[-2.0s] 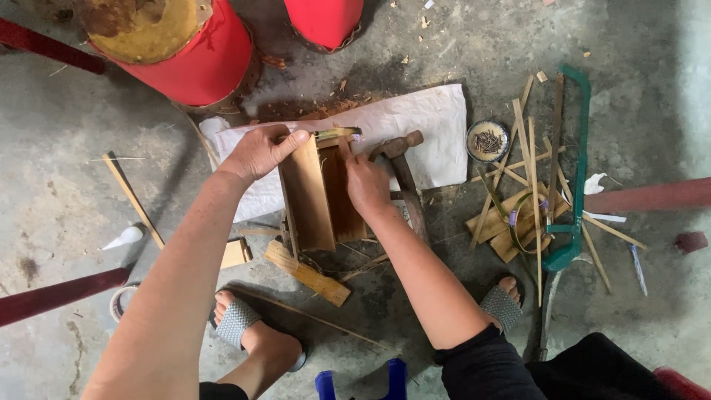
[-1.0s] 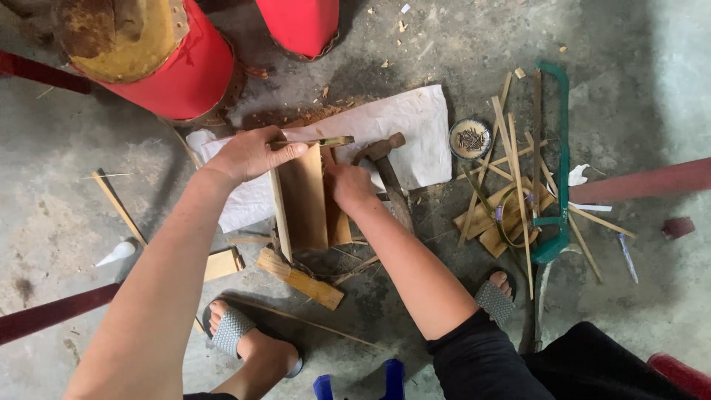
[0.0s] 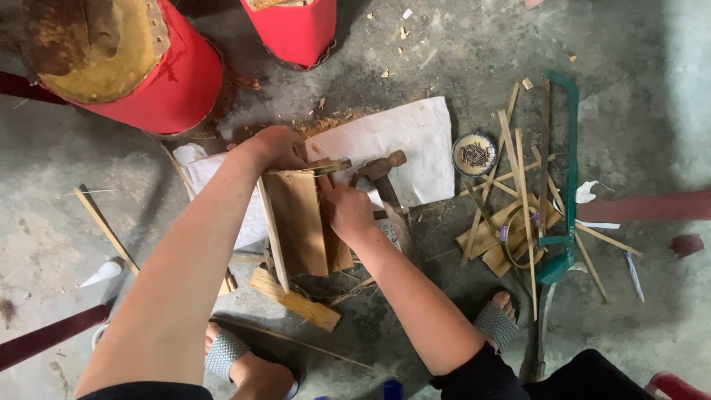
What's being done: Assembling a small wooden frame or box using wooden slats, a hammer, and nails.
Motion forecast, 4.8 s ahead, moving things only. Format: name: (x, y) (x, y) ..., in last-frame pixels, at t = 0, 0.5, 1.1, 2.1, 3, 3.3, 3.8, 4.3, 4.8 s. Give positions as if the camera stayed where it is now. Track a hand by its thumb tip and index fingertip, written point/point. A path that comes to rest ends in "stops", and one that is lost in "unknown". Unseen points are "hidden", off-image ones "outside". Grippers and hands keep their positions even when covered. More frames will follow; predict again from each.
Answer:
wooden slat assembly with bamboo hoop: (302, 221) (307, 222) (312, 224) (292, 215) (288, 218) (290, 214) (291, 218) (294, 217) (263, 196)
left hand: (304, 170)/(304, 160) (308, 172)/(305, 166) (215, 189)/(200, 174) (288, 294)/(277, 263) (282, 269)/(238, 271) (288, 266)/(241, 267) (292, 267)/(244, 268) (281, 271)/(237, 261) (210, 212)/(186, 175)
right hand: (327, 200)/(321, 180) (324, 195)/(332, 188) (330, 195)/(334, 198) (330, 202)/(330, 211) (334, 197)/(321, 176) (335, 199)/(336, 196) (355, 162)/(350, 162) (333, 173)/(335, 173) (326, 203)/(331, 204)

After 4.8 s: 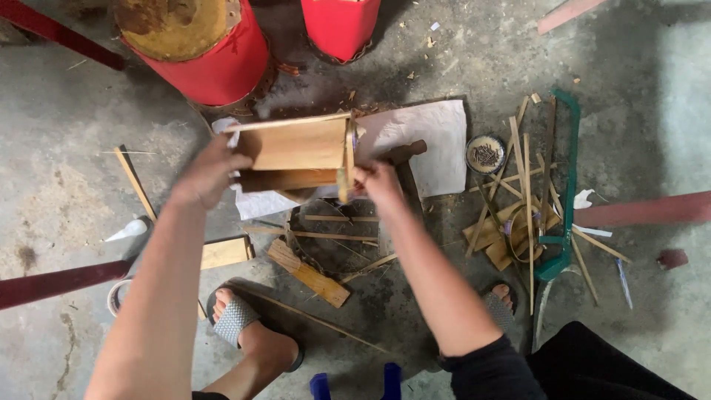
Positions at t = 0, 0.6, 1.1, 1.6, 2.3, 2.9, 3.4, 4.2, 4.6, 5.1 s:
wooden slat assembly with bamboo hoop: (295, 153) (297, 145) (296, 171) (304, 180) (303, 178) (294, 159) (312, 136) (323, 131) (323, 134) (319, 138)
left hand: (253, 156)/(233, 126) (260, 137)/(253, 104) (264, 194)/(244, 172) (277, 203)/(250, 195) (258, 198)/(252, 189) (248, 140)/(243, 122) (286, 97)/(291, 81) (303, 77)/(307, 58) (274, 167)/(252, 137) (309, 183)/(308, 178)
right hand: (348, 168)/(351, 171) (343, 172)/(345, 176) (347, 174)/(353, 173) (353, 169)/(358, 164) (354, 168)/(355, 167) (346, 177)/(350, 177) (338, 181)/(338, 184) (336, 178)/(334, 182) (338, 181)/(342, 181) (341, 185)/(344, 185)

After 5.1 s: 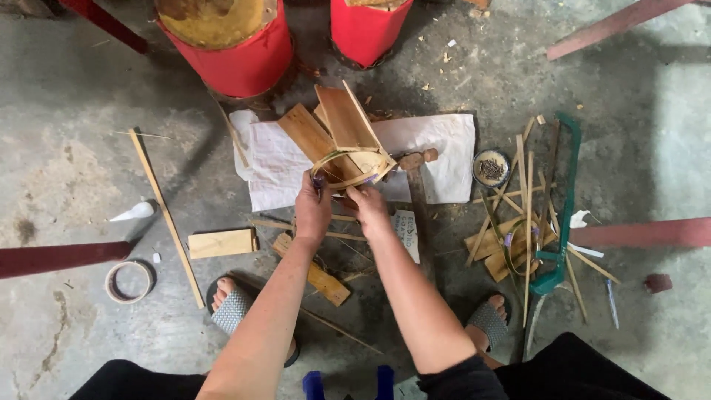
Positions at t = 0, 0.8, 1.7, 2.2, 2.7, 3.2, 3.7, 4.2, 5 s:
wooden slat assembly with bamboo hoop: (337, 139) (336, 140) (350, 131) (359, 135) (356, 136) (354, 136) (352, 137) (352, 136) (346, 135)
left hand: (326, 180)/(326, 175) (331, 180)/(325, 174) (334, 191)/(317, 171) (335, 185)/(326, 158) (332, 181)/(322, 157) (338, 189)/(323, 161) (343, 194)/(323, 168) (342, 179)/(329, 151) (347, 189)/(339, 187)
right hand: (352, 187)/(354, 187) (377, 163)/(387, 159) (381, 163)/(392, 159) (384, 164)/(399, 159) (379, 166)/(394, 161) (377, 166)/(392, 156) (377, 166)/(392, 156) (377, 166)/(391, 156) (376, 165)/(393, 164)

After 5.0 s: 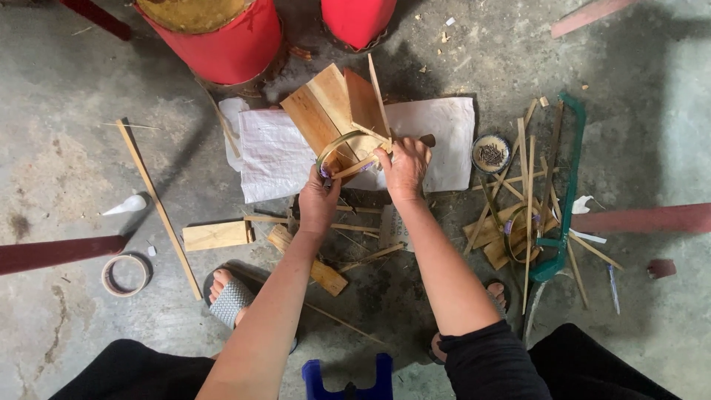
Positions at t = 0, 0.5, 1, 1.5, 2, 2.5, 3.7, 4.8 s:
left hand: (340, 177)/(332, 175) (339, 177)/(330, 175) (341, 176)/(330, 174) (341, 174)/(334, 173) (339, 176)/(332, 176) (341, 174)/(333, 175) (338, 170)/(331, 169) (334, 163)/(326, 158)
right hand: (370, 151)/(388, 150) (383, 155)/(397, 144) (352, 170)/(354, 164) (354, 171)/(352, 159) (380, 167)/(382, 164) (394, 157)/(392, 155) (369, 104)/(376, 100) (420, 208)/(433, 205)

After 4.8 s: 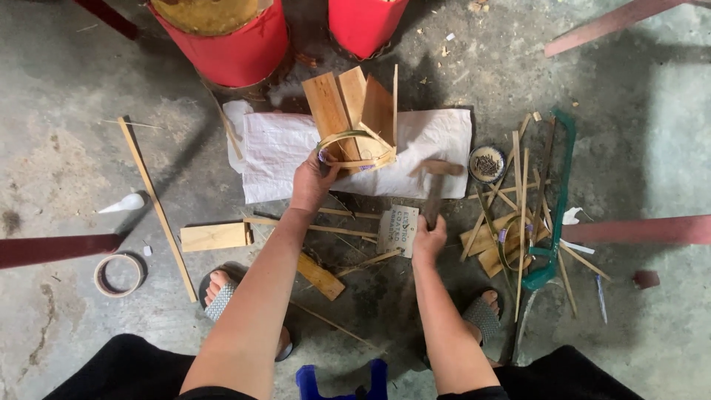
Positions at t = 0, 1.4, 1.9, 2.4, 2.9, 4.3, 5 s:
claw hammer with wooden handle: (430, 218) (413, 219) stops
left hand: (340, 168)/(332, 163) (345, 179)/(336, 168) (343, 187)/(342, 154) (343, 183)/(345, 155) (326, 152)/(329, 144) (332, 140)/(318, 117) (350, 189)/(344, 163)
right hand: (419, 216)/(432, 213) (388, 146)/(373, 104) (385, 148)/(363, 109) (391, 147)/(371, 105) (392, 150)/(381, 105) stops

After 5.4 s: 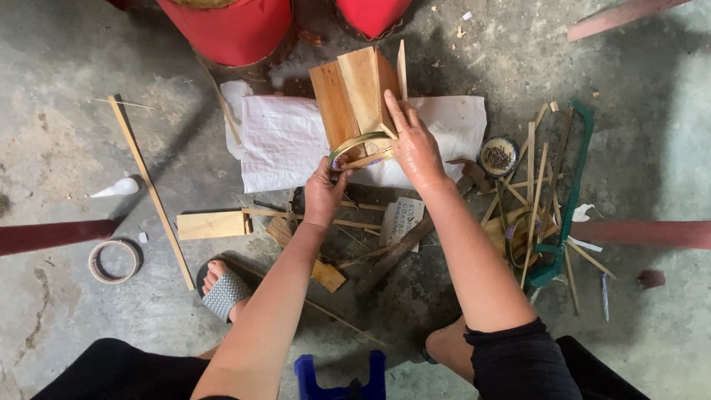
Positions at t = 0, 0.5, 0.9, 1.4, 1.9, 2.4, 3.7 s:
wooden slat assembly with bamboo hoop: (359, 104) (351, 105) (350, 104) (353, 105) (368, 103) (387, 107) (377, 103)
right hand: (394, 140)/(386, 92) (384, 140)/(370, 96) (386, 146)/(374, 98) (394, 153)/(405, 128) (397, 156)/(398, 148) (403, 162)/(406, 156) (361, 164)/(356, 158)

